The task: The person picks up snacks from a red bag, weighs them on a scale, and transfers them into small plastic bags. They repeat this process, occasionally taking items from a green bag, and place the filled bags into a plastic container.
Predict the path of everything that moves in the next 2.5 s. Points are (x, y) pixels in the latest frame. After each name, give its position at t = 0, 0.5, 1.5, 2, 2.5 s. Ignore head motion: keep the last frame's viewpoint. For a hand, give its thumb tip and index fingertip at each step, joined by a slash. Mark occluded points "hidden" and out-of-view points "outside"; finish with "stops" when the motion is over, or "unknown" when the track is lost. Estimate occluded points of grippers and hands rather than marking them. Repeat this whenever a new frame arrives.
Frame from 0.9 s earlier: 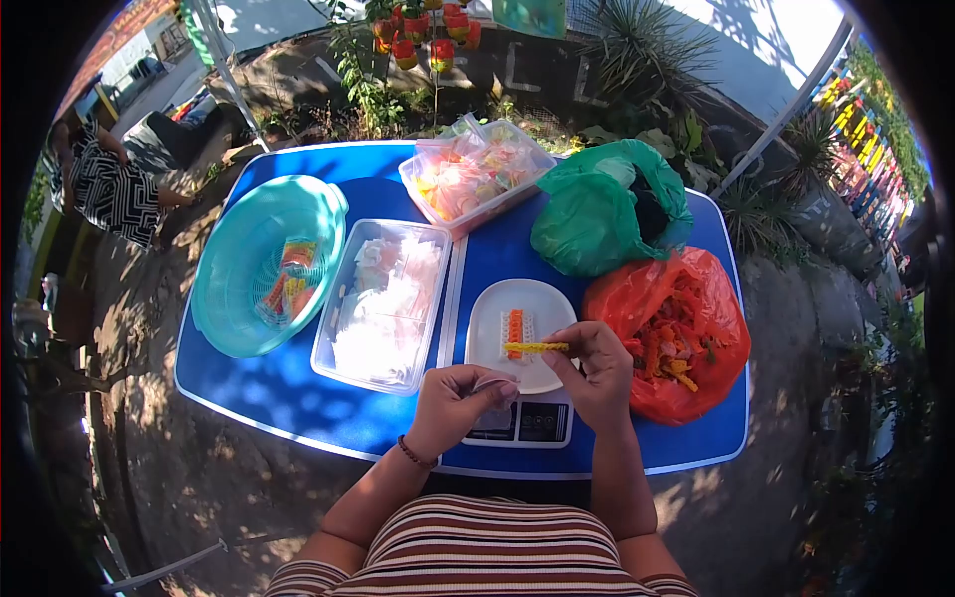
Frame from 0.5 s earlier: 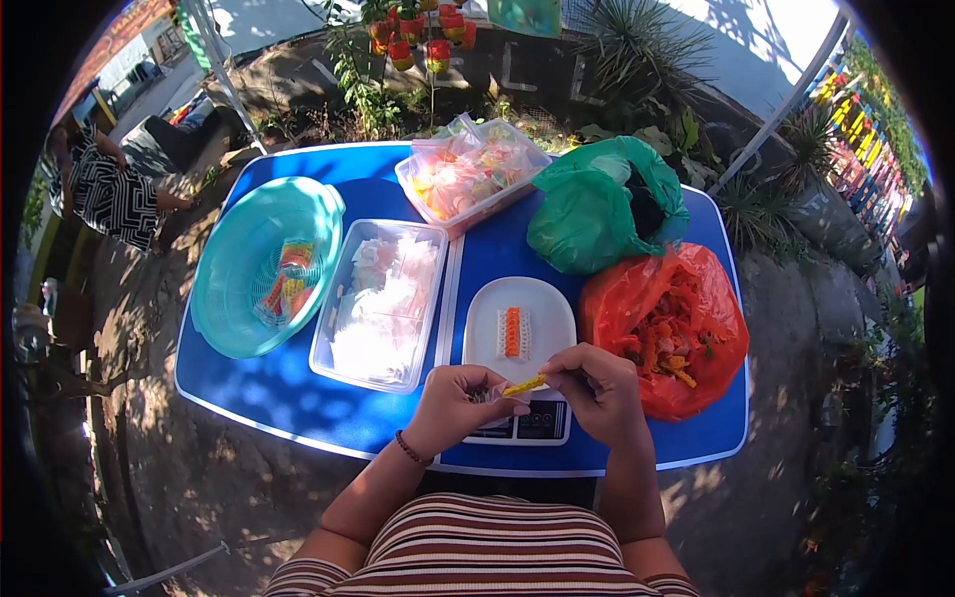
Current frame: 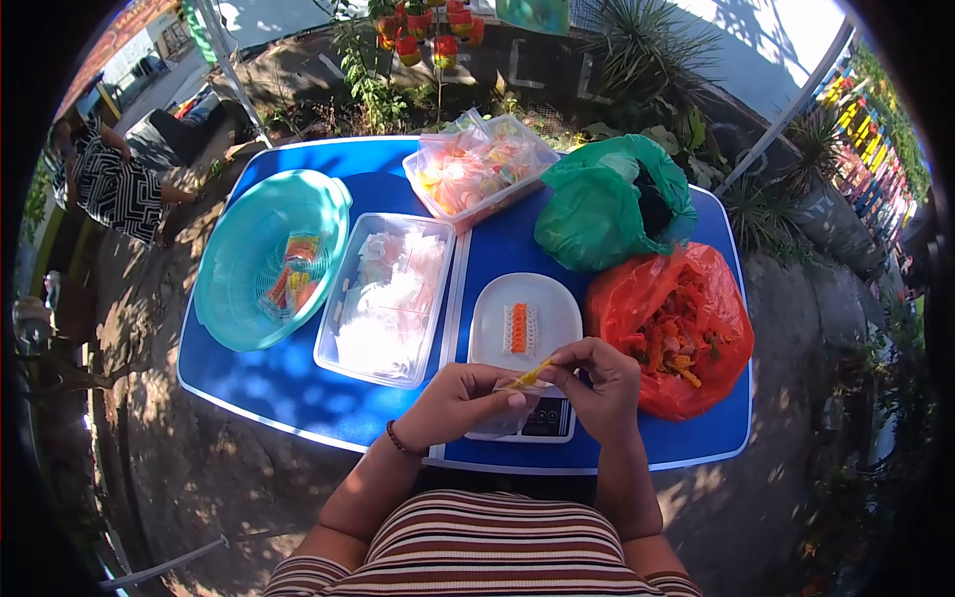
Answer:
small clear plastic bag: (504, 410) (507, 391) (478, 390) (482, 388) (499, 399)
yellow snack stick: (528, 376) (511, 384) (477, 399) (481, 397) (499, 412)
orange snack stick: (519, 327) (519, 327) (517, 323) (526, 335) (538, 351)
left hand: (518, 398)/(531, 391) (514, 364)/(534, 358) (487, 364)/(497, 361) (494, 368)/(494, 362) (521, 389)/(515, 376)
right hand: (543, 372)/(554, 362) (513, 400)/(515, 387) (516, 326)/(522, 305) (526, 333)/(530, 325) (562, 335)/(574, 326)

